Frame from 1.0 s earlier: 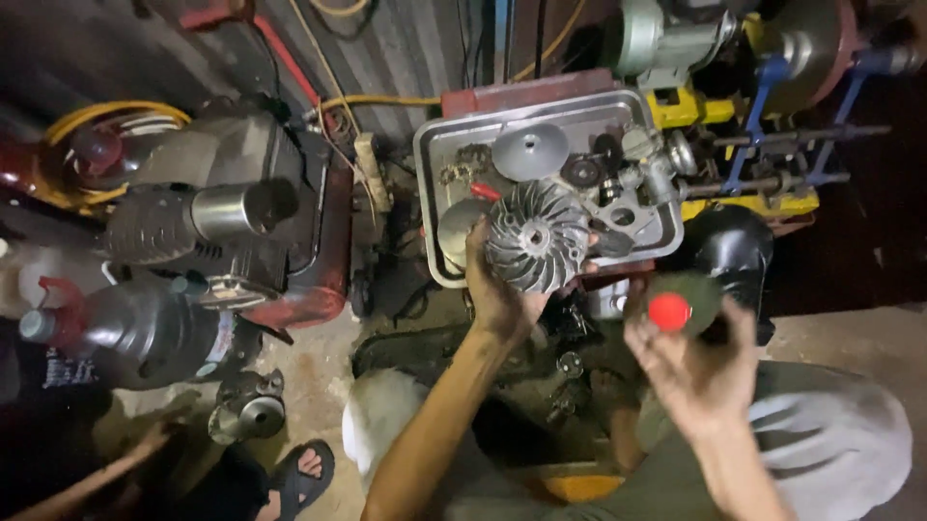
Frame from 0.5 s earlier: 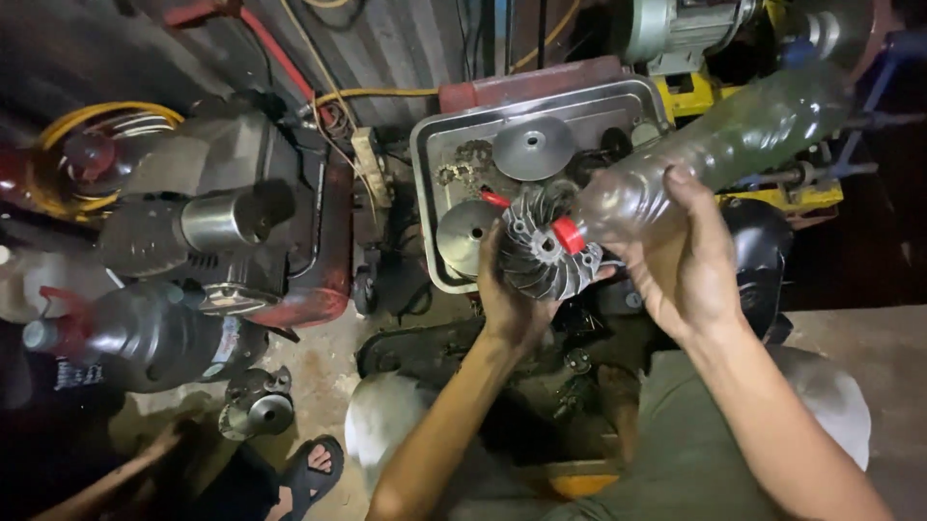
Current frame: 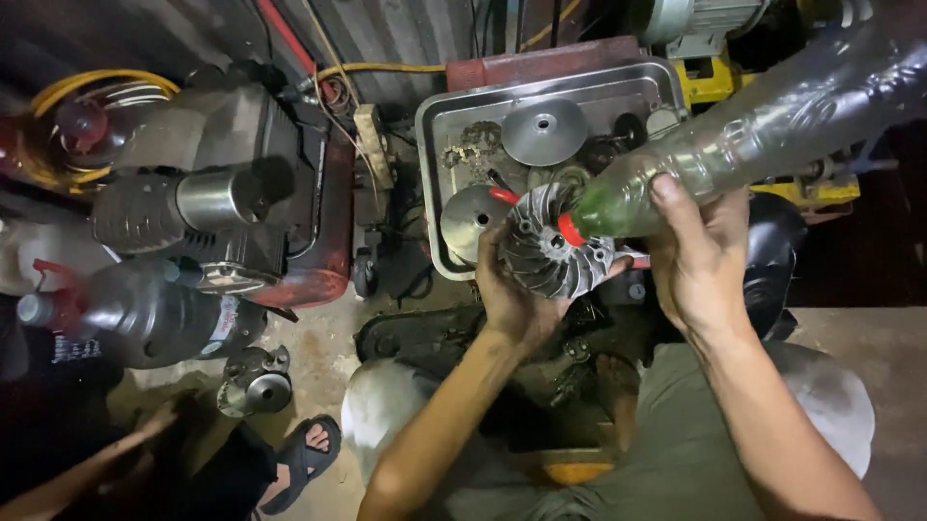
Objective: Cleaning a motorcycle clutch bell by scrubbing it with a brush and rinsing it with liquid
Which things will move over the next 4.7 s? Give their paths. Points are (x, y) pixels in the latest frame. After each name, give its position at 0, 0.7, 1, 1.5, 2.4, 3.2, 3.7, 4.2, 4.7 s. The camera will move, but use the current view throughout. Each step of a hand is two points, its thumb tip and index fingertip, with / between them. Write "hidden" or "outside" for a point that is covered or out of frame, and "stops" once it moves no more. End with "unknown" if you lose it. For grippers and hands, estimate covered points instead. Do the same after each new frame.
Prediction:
finned metal pulley disc: (559, 243) (564, 247) (567, 249) (566, 246) (567, 248) (559, 243) (543, 238) (540, 237) (561, 261)
clear plastic bottle with red cap: (760, 133) (755, 133) (766, 126) (760, 128) (793, 128) (802, 136) (770, 155) (748, 159) (714, 144)
left hand: (503, 220)/(565, 188) (511, 224)/(576, 198) (513, 223)/(590, 196) (513, 222)/(585, 192) (509, 227)/(589, 198) (496, 221)/(578, 191) (486, 222)/(547, 188) (485, 220)/(534, 195) (509, 228)/(568, 213)
right hand: (658, 184)/(687, 134) (653, 178)/(691, 138) (665, 163)/(707, 129) (665, 177)/(700, 135) (690, 168)/(750, 129) (705, 173)/(766, 121) (677, 209)/(730, 152) (653, 223)/(668, 186) (613, 212)/(660, 148)

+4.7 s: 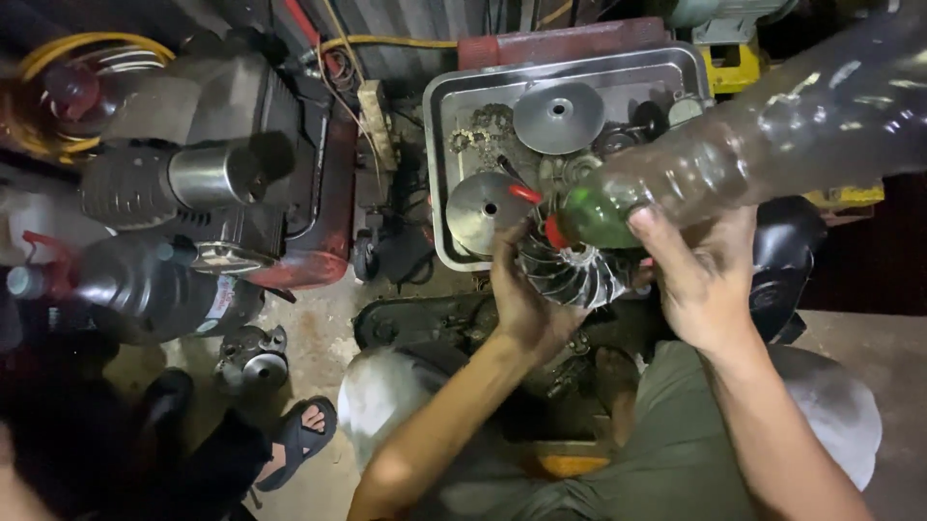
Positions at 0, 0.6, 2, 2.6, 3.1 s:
clear plastic bottle with red cap: (756, 142) (756, 129) (792, 130) (790, 131) (744, 147)
right hand: (636, 210)/(694, 143) (650, 190)/(696, 137) (683, 170)/(725, 143) (675, 175)/(750, 125) (629, 219)/(663, 173)

